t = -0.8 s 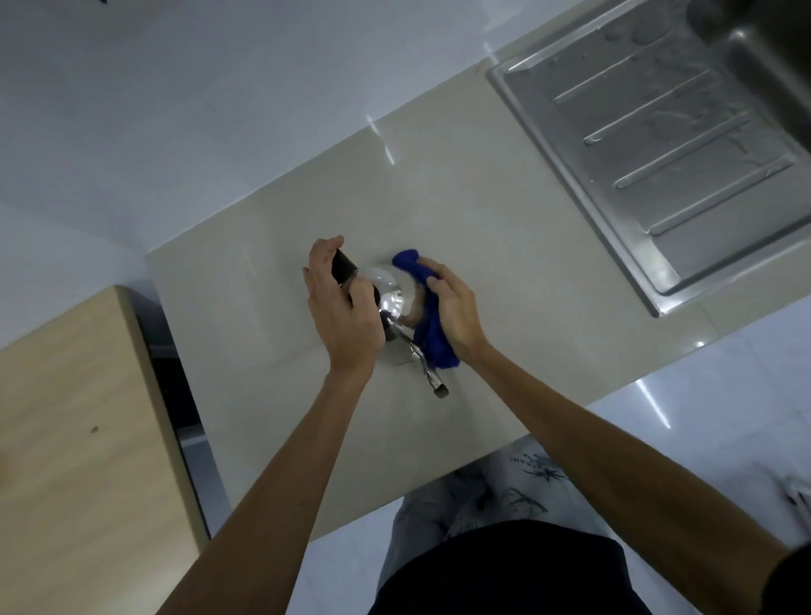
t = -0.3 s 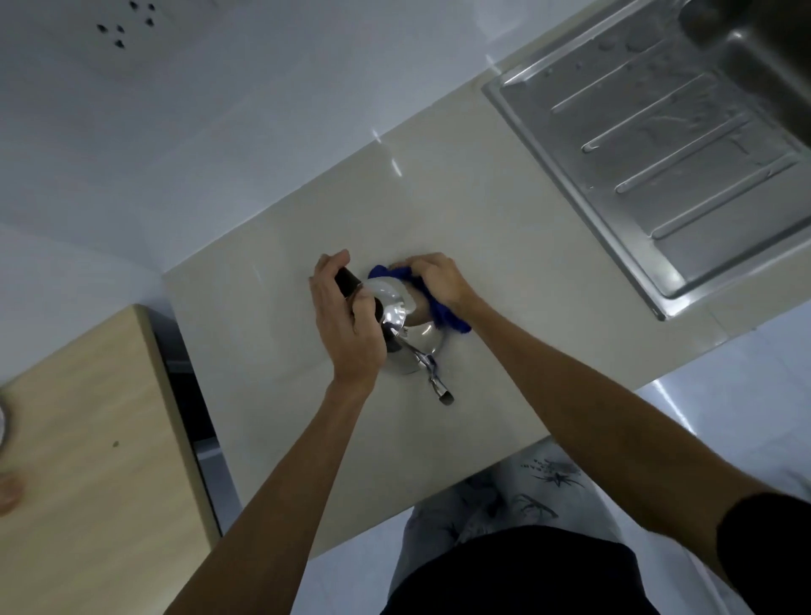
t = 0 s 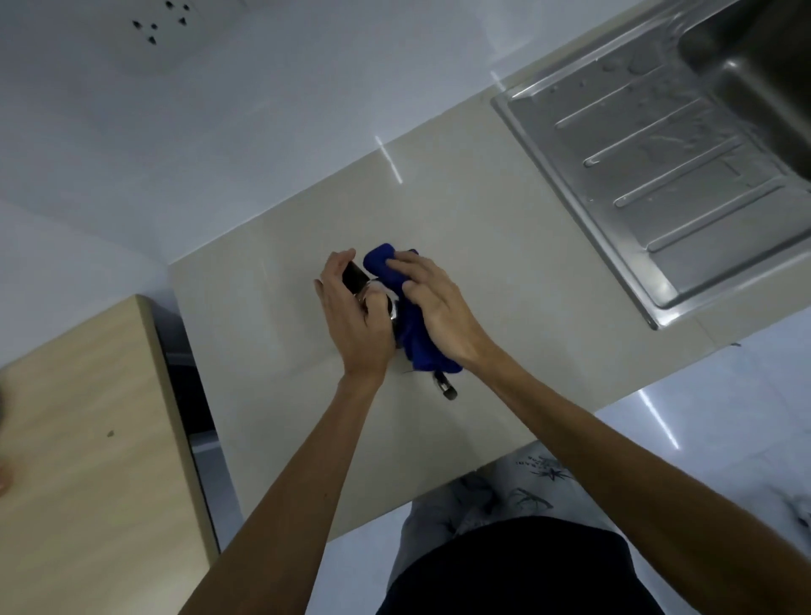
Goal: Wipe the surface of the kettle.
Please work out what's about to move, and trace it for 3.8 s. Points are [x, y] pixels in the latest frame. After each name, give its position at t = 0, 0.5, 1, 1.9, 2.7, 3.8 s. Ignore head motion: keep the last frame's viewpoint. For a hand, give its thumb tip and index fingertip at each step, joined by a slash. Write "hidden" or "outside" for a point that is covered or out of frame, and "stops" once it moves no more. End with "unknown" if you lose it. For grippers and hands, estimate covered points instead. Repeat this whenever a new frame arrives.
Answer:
stainless steel gooseneck kettle: [390, 313] [402, 309] [399, 337] [393, 338] [361, 354] [271, 273]
blue cloth: [411, 317] [421, 320] [574, 301] [582, 341] stops
left hand: [369, 290]/[354, 257] [374, 290]/[361, 261] [386, 289]/[372, 280] [373, 285]/[370, 291] [323, 382]/[311, 364] [222, 297]/[205, 296]
right hand: [411, 289]/[386, 272] [424, 288]/[408, 268] [558, 286]/[548, 247] [479, 376]/[487, 291] [394, 304]/[399, 298] [301, 226]/[312, 223]

